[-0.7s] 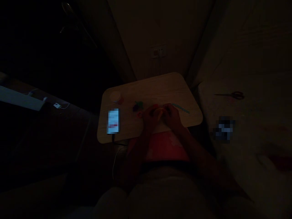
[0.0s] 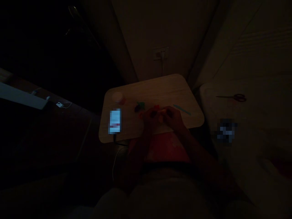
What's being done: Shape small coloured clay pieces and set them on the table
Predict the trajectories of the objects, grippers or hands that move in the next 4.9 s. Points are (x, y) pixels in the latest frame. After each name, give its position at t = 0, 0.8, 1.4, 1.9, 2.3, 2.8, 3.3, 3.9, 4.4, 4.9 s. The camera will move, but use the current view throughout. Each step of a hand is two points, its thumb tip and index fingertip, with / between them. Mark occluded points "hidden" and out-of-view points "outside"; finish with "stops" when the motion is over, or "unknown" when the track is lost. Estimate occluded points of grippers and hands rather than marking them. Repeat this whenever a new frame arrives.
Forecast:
orange clay piece: (161, 114) (161, 112) (162, 112) (162, 112) (145, 104) (113, 93) (110, 92) (106, 91) (152, 109) (162, 113)
left hand: (162, 111)/(159, 112) (160, 111)/(160, 110) (159, 111)/(159, 112) (160, 112)/(160, 110) (143, 103)/(144, 102) (113, 93)/(114, 93) unknown
right hand: (161, 113)/(162, 112) (161, 112)/(162, 111) (163, 112)/(163, 112) (163, 112)/(164, 112) (164, 109)/(164, 105) (163, 112)/(161, 111) (162, 113)/(160, 113) (162, 113)/(160, 113) (162, 113)/(161, 109) (161, 113)/(162, 112)

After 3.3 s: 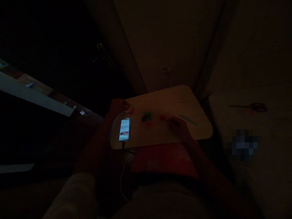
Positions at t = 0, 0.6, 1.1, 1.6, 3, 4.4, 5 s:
orange clay piece: (123, 103) (120, 102) (159, 119) (169, 123) (170, 123) (169, 122) (171, 120)

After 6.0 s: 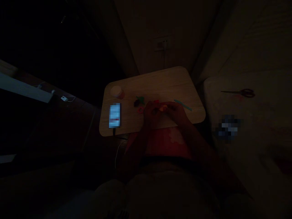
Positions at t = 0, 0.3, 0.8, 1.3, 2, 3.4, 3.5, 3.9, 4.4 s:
left hand: (163, 108)/(161, 108) (164, 108)/(164, 106) (163, 108)/(162, 107) (162, 109)/(163, 107) (159, 111)/(162, 110) (163, 111)/(163, 106) (164, 110)/(164, 109) (161, 110)/(163, 117) (163, 111)/(161, 113)
right hand: (161, 108)/(160, 106) (163, 109)/(166, 103) (162, 107)/(162, 110) (162, 108)/(161, 109) (161, 112)/(156, 113) (162, 107)/(161, 115) (162, 107)/(161, 114) (161, 112)/(158, 110) (160, 112)/(163, 115)

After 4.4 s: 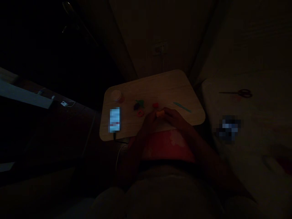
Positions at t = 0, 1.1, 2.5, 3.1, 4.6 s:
left hand: (163, 114)/(162, 116) (163, 113)/(164, 116) (159, 114)/(163, 113) (169, 122)/(168, 110) (164, 116)/(166, 110)
right hand: (160, 115)/(163, 118) (160, 115)/(162, 118) (159, 117)/(156, 115) (161, 114)/(161, 118) (158, 113)/(157, 118)

